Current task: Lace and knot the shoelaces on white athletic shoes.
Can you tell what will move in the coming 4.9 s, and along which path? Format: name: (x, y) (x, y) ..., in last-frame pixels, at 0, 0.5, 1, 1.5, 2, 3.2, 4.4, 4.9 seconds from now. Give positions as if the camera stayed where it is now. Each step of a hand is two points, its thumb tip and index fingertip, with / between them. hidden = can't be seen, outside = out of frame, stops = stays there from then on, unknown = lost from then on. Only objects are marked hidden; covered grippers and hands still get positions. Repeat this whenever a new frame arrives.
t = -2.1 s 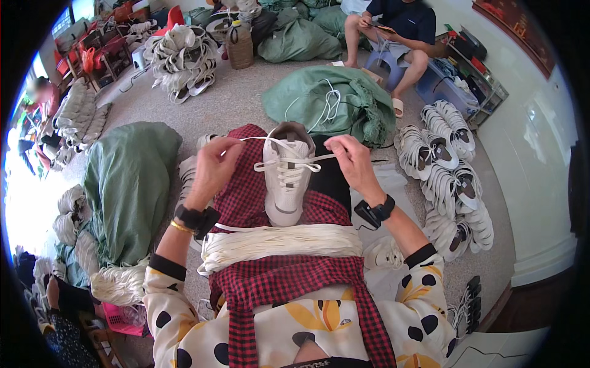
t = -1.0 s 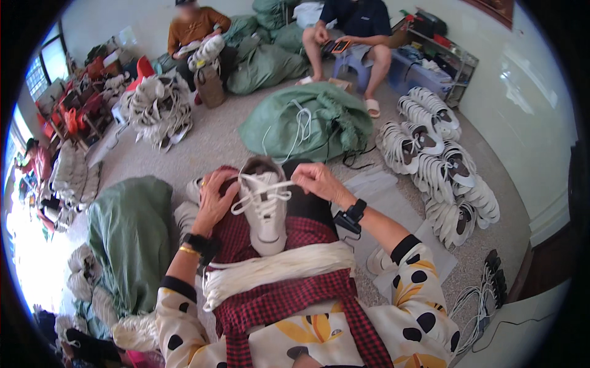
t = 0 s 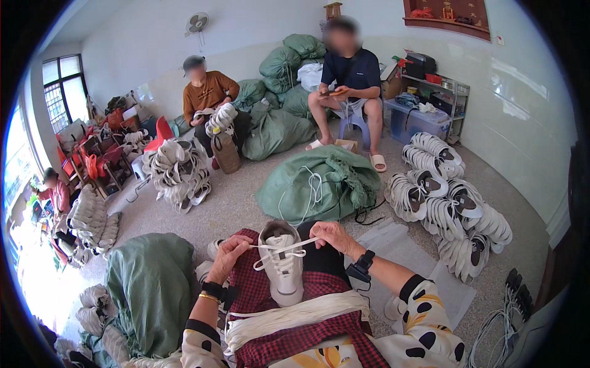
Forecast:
right hand: (313, 228)/(312, 238) (326, 222)/(325, 231) (338, 256)/(336, 270) (335, 297)/(331, 291) (330, 246)/(323, 245) (312, 232)/(316, 245) (313, 228)/(309, 230) (309, 194)/(305, 171)

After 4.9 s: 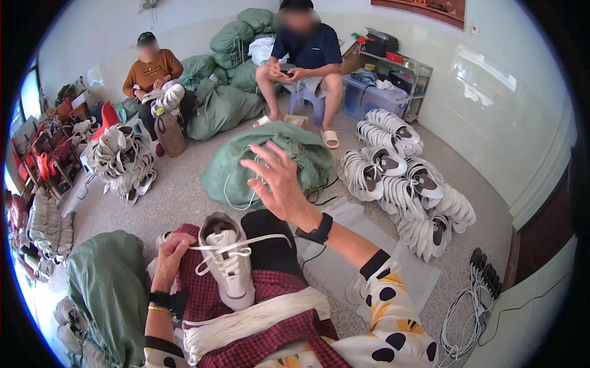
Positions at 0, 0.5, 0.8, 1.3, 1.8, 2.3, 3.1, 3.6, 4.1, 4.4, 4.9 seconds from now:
left hand: (187, 242)/(192, 244) (190, 243)/(195, 244) (190, 243)/(195, 244) (190, 245)/(194, 245) (191, 244)/(196, 243) (189, 248)/(194, 247) (203, 247)/(200, 247) (201, 251)/(198, 247) (187, 244)/(189, 237) (181, 254)/(184, 245) (169, 252)/(172, 242)
right hand: (254, 183)/(249, 157) (250, 223)/(245, 216) (249, 223)/(245, 216) (248, 224)/(244, 218) (249, 224)/(245, 217) (248, 227)/(244, 220) (244, 236)/(256, 239) (253, 221)/(267, 226) (264, 221)/(272, 225) (255, 222)/(256, 222) (273, 227)/(273, 226)

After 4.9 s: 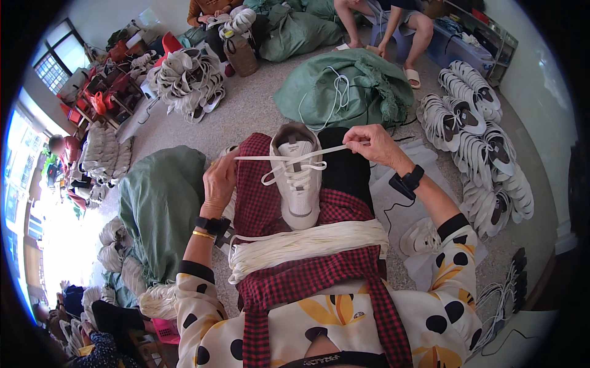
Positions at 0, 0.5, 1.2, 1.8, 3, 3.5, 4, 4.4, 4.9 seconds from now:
left hand: (232, 161)/(237, 151) (236, 164)/(241, 156) (240, 165)/(242, 156) (224, 166)/(228, 161) (197, 168)/(199, 155) (303, 152)/(303, 145) (305, 154)/(306, 149) stops
right hand: (349, 145)/(348, 144) (330, 157)/(326, 145) (321, 157)/(321, 154) (347, 137)/(340, 133) (393, 123)/(392, 119) (326, 154)/(327, 150) (324, 154)/(327, 149) (316, 156)/(322, 152) (317, 152)/(314, 142)

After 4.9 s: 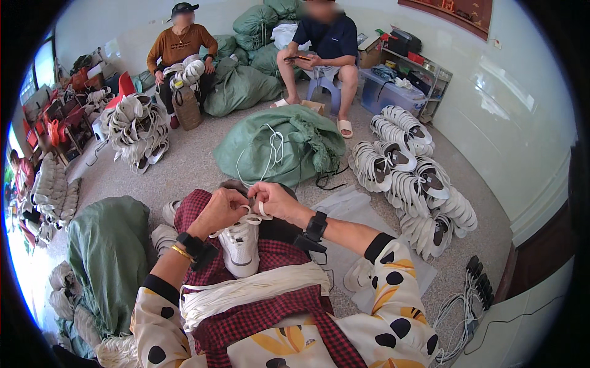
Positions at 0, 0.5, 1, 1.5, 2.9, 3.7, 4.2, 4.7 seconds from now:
white shoelace: (242, 223) (233, 217) (234, 215) (233, 214) (226, 225) (224, 225) (230, 211) (235, 214)
left hand: (245, 209)/(246, 204) (201, 190)/(201, 190) (183, 198)/(185, 191) (146, 198)/(149, 192) (215, 214)/(214, 213) (218, 212)/(214, 208) (193, 201)/(203, 205) (207, 213)/(213, 209)
right hand: (254, 207)/(251, 197) (254, 207)/(252, 202) (265, 208)/(264, 204) (269, 199)/(263, 195) (234, 208)/(227, 198) (229, 210)/(221, 199) (241, 197)/(243, 195) (266, 192)/(258, 183)

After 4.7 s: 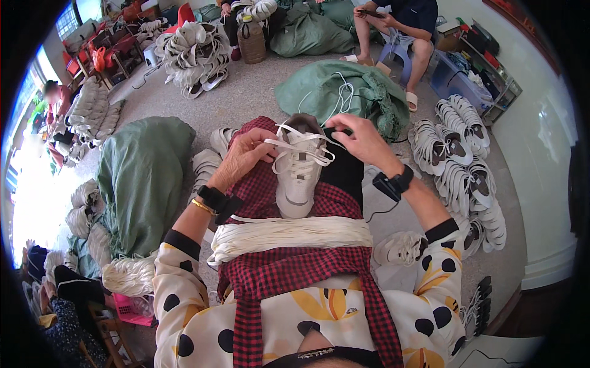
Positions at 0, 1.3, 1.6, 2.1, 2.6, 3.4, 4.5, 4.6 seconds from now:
white shoe upper: (299, 169) (298, 170) (300, 168) (353, 126) (364, 122) hidden hidden hidden
white shoelace: (300, 150) (293, 158) (294, 158) (381, 97) (401, 104) hidden hidden hidden
stack of white shoe uppers: hidden hidden hidden (296, 179) (260, 108) (302, 160) stops
left hand: (271, 142)/(277, 139) (257, 147)/(266, 136) (265, 146)/(271, 138) (302, 143)/(298, 148) (215, 107)/(228, 107) (298, 124)/(292, 126) (289, 135)/(291, 126) (288, 135)/(291, 124)
right hand: (337, 137)/(332, 125) (293, 144)/(303, 130) (305, 147)/(309, 129) (377, 112)/(363, 109) (386, 119)/(373, 112) (328, 145)/(325, 120) (304, 135)/(295, 122) (306, 132)/(294, 120)

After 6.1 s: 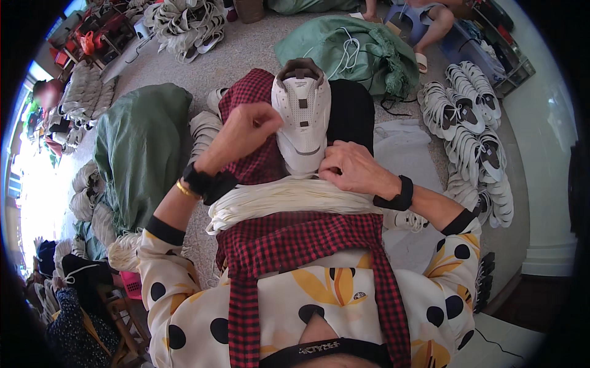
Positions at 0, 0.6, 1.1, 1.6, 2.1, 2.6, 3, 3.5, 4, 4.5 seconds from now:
white shoelace: (313, 177) (297, 85) (340, 105) (362, 158) (329, 116) (323, 126) (321, 126) (318, 125) (303, 127) (302, 124)
left hand: (279, 123)/(277, 123) (150, 102)/(160, 118) (198, 76)/(212, 91) (327, 124)/(320, 119) (302, 126)/(302, 115) (300, 140)/(301, 126) (299, 142)/(299, 131) (299, 141)/(300, 128) (295, 134)/(294, 123) (293, 133)/(291, 129)
right hand: (323, 173)/(326, 170) (421, 101)/(420, 109) (423, 135)/(425, 130) (339, 114)/(321, 120) (324, 118)/(327, 120) (314, 127)/(320, 124) (314, 128)/(319, 124) (308, 130)/(314, 123) (311, 124)/(310, 119) (312, 126)/(307, 120)

